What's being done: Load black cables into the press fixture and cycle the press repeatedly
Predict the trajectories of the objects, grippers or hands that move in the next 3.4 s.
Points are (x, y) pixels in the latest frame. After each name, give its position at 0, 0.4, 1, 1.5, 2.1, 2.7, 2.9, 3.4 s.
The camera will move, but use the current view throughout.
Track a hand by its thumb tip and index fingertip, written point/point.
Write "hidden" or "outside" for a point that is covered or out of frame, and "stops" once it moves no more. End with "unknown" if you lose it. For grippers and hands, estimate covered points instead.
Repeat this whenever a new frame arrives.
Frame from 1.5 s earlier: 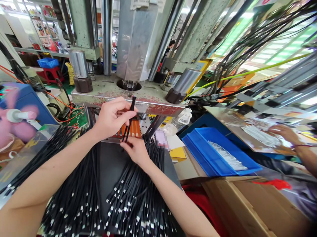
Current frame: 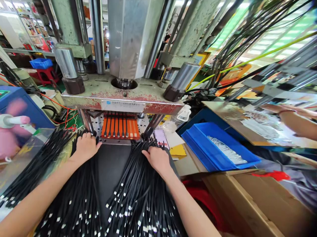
pair of black cables: hidden hidden hidden (123, 142) (120, 141) (132, 123) (141, 120) (132, 121)
left hand: (99, 140)/(94, 139) (95, 135)/(93, 137) (112, 132)/(108, 132) (133, 130)/(133, 130) (128, 127)/(129, 126) (142, 113)/(135, 114) (157, 112)/(153, 112) (130, 144)/(136, 138)
right hand: (144, 150)/(149, 155) (143, 150)/(144, 153) (145, 148)/(144, 146) (134, 138)/(141, 128) (132, 142)/(126, 147) (126, 151)/(123, 152) (134, 132)/(133, 135) (130, 123)/(130, 126)

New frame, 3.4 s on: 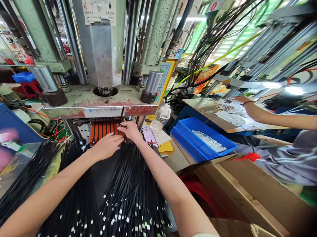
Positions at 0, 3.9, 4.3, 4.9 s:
right hand: (117, 128)/(118, 130) (158, 136)/(156, 134) (159, 139)/(157, 136) (139, 152)/(145, 157)

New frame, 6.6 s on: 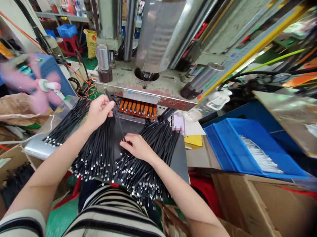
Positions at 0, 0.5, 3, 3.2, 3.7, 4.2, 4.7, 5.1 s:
pair of black cables: (117, 120) (105, 128) (117, 139) (117, 139) (117, 139) (117, 139) (117, 139) (111, 123)
bunch of black cables: hidden hidden (139, 108) (139, 109) (141, 117) (124, 128) (76, 114) (81, 124)
left hand: (117, 103)/(110, 107) (91, 110)/(88, 110) unknown
right hand: (120, 143)/(125, 148) (128, 159)/(129, 156) (152, 99)/(153, 102) (151, 97)/(150, 102) (150, 111)/(149, 112) (201, 161)/(201, 163) (117, 139)/(117, 138) (115, 130)/(117, 131)

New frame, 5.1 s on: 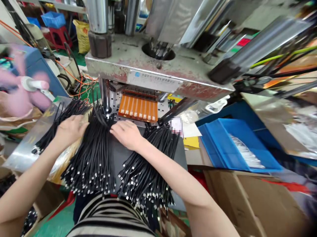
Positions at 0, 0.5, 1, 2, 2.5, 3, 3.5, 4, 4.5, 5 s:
pair of black cables: (104, 120) (125, 108) (129, 103) (129, 99) stops
pair of black cables: hidden hidden hidden hidden hidden hidden hidden (145, 97) (137, 103) (147, 95)
left hand: (88, 124)/(83, 119) (121, 116)/(124, 113) (122, 119)/(128, 111) (110, 117)/(107, 117) (110, 113)/(107, 117) (151, 109)/(147, 114) (165, 76)/(164, 73) (130, 122)/(137, 112) (139, 92)/(138, 90) (111, 113)/(109, 115)
right hand: (110, 129)/(112, 130) (125, 96)/(125, 98) (129, 100)/(126, 99) (159, 133)/(159, 137) (162, 130)/(163, 129) (141, 119)/(138, 125) (133, 106)/(134, 111) (136, 101)/(135, 99) (138, 104)/(138, 104) (152, 126)/(152, 130)

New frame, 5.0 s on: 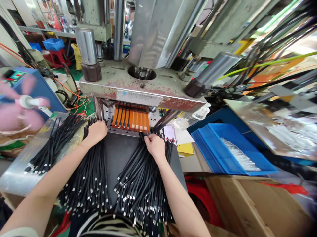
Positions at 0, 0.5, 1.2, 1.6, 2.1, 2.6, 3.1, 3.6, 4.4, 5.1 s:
pair of black cables: hidden (130, 144) (145, 108) (139, 115) (135, 118) (138, 116) stops
pair of black cables: hidden hidden hidden hidden hidden hidden (136, 140) (151, 119) (151, 111) (144, 119)
left hand: (106, 126)/(105, 127) (131, 130)/(129, 131) (148, 112)/(147, 106) (133, 135)/(138, 126) (141, 105)/(139, 101) (114, 131)/(110, 132) (137, 132)/(137, 132) (153, 120)/(147, 124) (138, 136)/(147, 130) (150, 106)/(146, 106)
right hand: (146, 136)/(147, 140) (128, 133)/(127, 137) (138, 112)/(140, 117) (137, 115)/(135, 112) (136, 116)/(138, 117) (155, 146)/(158, 151) (145, 144)/(144, 145) (137, 142)/(136, 142) (146, 115)/(143, 116) (144, 121)/(146, 116)

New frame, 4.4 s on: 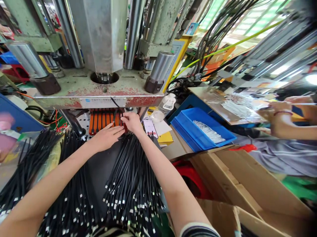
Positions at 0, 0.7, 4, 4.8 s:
pair of black cables: (122, 115) (120, 123) stops
left hand: (118, 140)/(125, 132) (124, 109)/(122, 109) outside (55, 147)/(51, 150)
right hand: (122, 118)/(119, 120) (122, 124)/(123, 119) (90, 140)/(84, 136) (134, 147)/(139, 151)

